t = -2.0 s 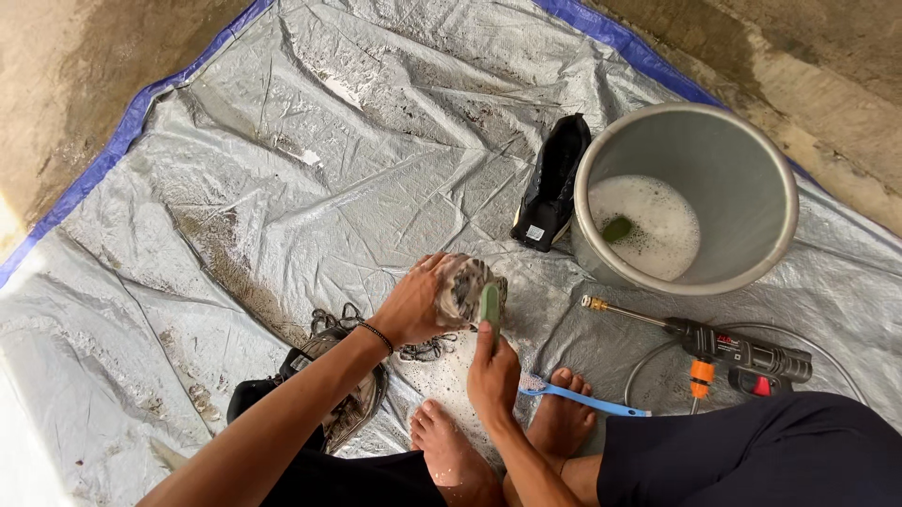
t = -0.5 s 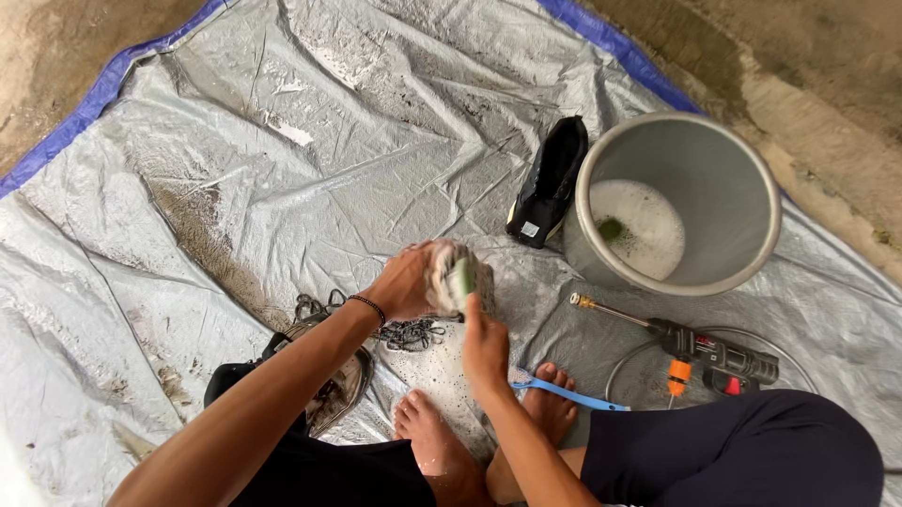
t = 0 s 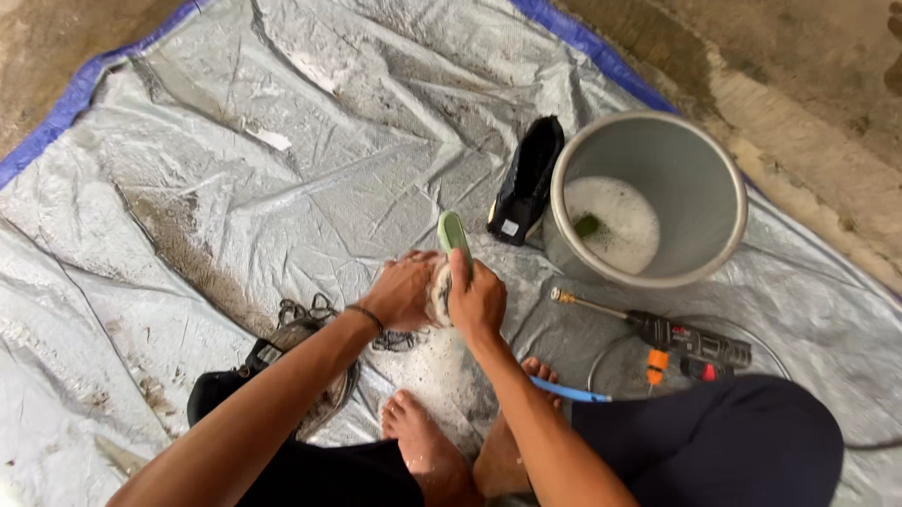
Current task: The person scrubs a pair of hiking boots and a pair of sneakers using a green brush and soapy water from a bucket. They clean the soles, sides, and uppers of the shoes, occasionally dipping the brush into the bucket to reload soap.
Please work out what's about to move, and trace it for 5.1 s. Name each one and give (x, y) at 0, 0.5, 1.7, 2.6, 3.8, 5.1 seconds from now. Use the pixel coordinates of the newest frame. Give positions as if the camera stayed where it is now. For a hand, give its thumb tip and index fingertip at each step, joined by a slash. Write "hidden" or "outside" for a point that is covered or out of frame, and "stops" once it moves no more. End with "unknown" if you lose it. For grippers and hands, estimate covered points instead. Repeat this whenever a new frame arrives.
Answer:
green scrub brush: (454, 239) (461, 274) (449, 299) (474, 273) (487, 298) (476, 272)
left hand: (434, 320)/(445, 277) (438, 326)/(441, 274) (430, 321)/(430, 261) (439, 328)/(442, 272) (438, 331)/(435, 268) (417, 331)/(431, 269)
right hand: (453, 270)/(459, 290) (461, 290)/(467, 314) (458, 309)/(461, 351) (475, 289)/(465, 333) (485, 308)/(469, 348) (477, 286)/(462, 328)

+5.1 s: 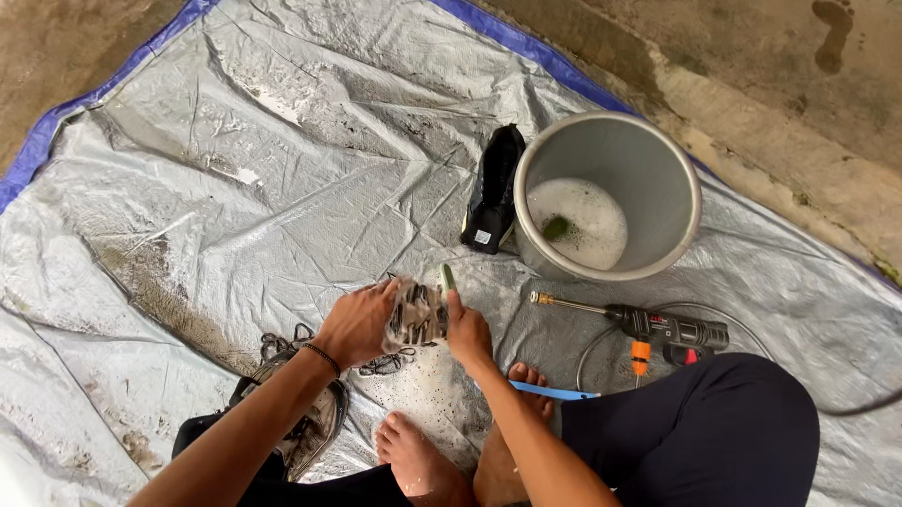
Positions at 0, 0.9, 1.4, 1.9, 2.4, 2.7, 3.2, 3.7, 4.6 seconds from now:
green scrub brush: (448, 284) (485, 274) (470, 279) (455, 283) (446, 303) (423, 307) (476, 313) (436, 330) (475, 308)
brown hiking boot: (416, 314) (416, 304) (419, 308) (408, 324) (406, 335) (402, 340) (409, 329) (409, 336) (414, 327)
left hand: (394, 350)/(403, 288) (400, 337)/(395, 291) (397, 347)/(396, 277) (356, 361)/(373, 302) (361, 378)/(372, 324) (363, 384)/(372, 329) (358, 380)/(370, 321) (360, 379)/(369, 323) (366, 379)/(373, 321)
right hand: (450, 298)/(441, 342) (478, 294)/(483, 320) (569, 243)/(582, 247) (471, 297)/(471, 322) (441, 315)/(451, 332) (434, 316)/(443, 332) (472, 325)/(484, 340) (436, 338)/(450, 353) (473, 317)/(484, 337)

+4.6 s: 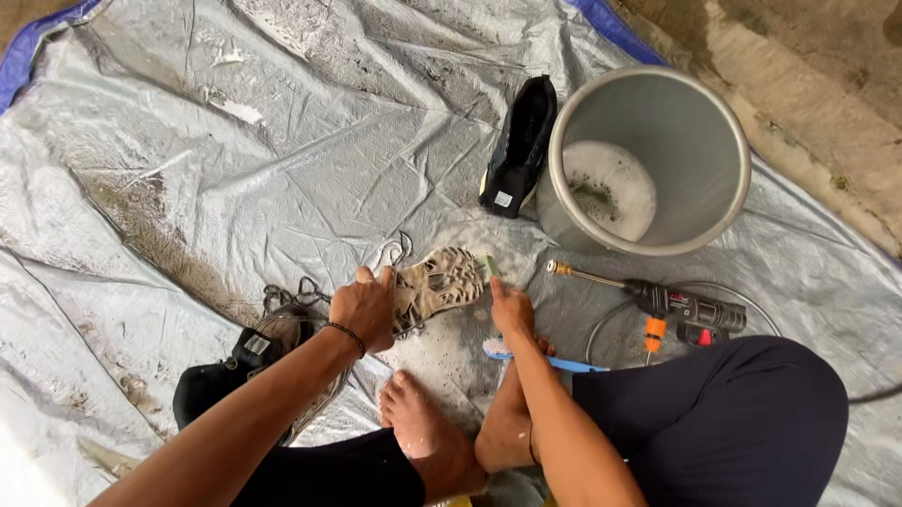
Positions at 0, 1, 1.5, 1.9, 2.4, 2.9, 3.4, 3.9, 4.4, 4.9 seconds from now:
green scrub brush: (492, 272) (444, 270) (470, 261) (481, 258) (450, 271) (474, 256) (452, 272) (459, 290) (457, 312) (460, 305)
brown hiking boot: (428, 287) (429, 297) (437, 285) (442, 283) (442, 282) (445, 284) (446, 272) (445, 272) (438, 271) (436, 267)
left hand: (377, 337)/(386, 278) (390, 346)/(397, 282) (401, 334)/(408, 271) (397, 326)/(414, 264) (398, 318)/(424, 261) (395, 313)/(428, 259) (393, 309)/(425, 254) (405, 308)/(423, 248) (393, 303)/(421, 236) (390, 296)/(417, 244)
right hand: (490, 281)/(498, 302) (444, 280)/(454, 300) (461, 277)/(468, 299) (472, 271)/(472, 297) (450, 285)/(450, 307) (459, 271)/(465, 292) (449, 290)/(453, 307) (460, 304)/(459, 327) (452, 326)/(456, 341) (462, 321)/(459, 338)

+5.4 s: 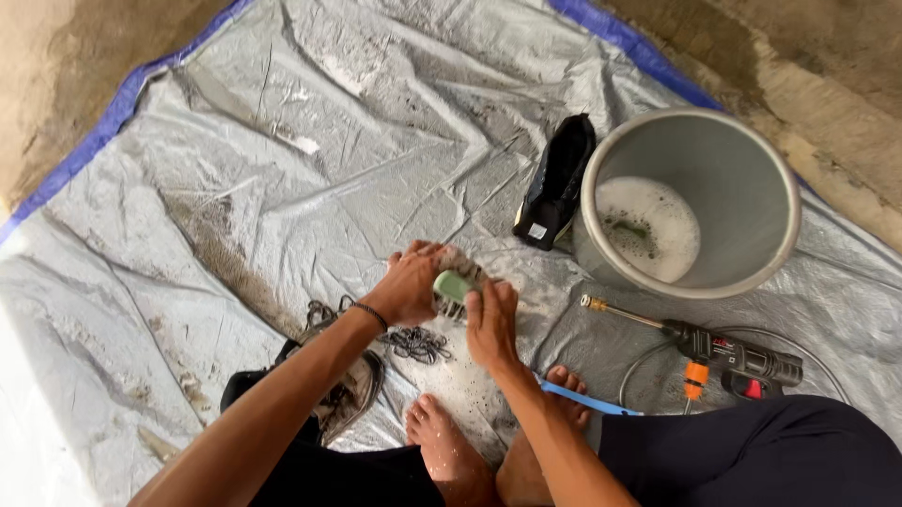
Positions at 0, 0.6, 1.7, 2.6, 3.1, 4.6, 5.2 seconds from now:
green scrub brush: (455, 289) (497, 322) (491, 322) (496, 289) (470, 296) (479, 272) (486, 305)
brown hiking boot: (455, 282) (467, 302) (458, 298) (456, 312) (454, 318) (461, 312) (464, 311)
left hand: (424, 305)/(452, 263) (439, 315)/(460, 270) (424, 311)/(442, 258) (415, 339)/(433, 296) (428, 349)/(440, 293) (425, 345)/(427, 307) (446, 356)/(439, 297)
right hand: (477, 292)/(474, 299) (507, 319)/(498, 329) (494, 328)/(482, 351) (488, 299)/(491, 331) (468, 300)/(477, 329) (478, 283)/(486, 314) (483, 313)/(483, 349)

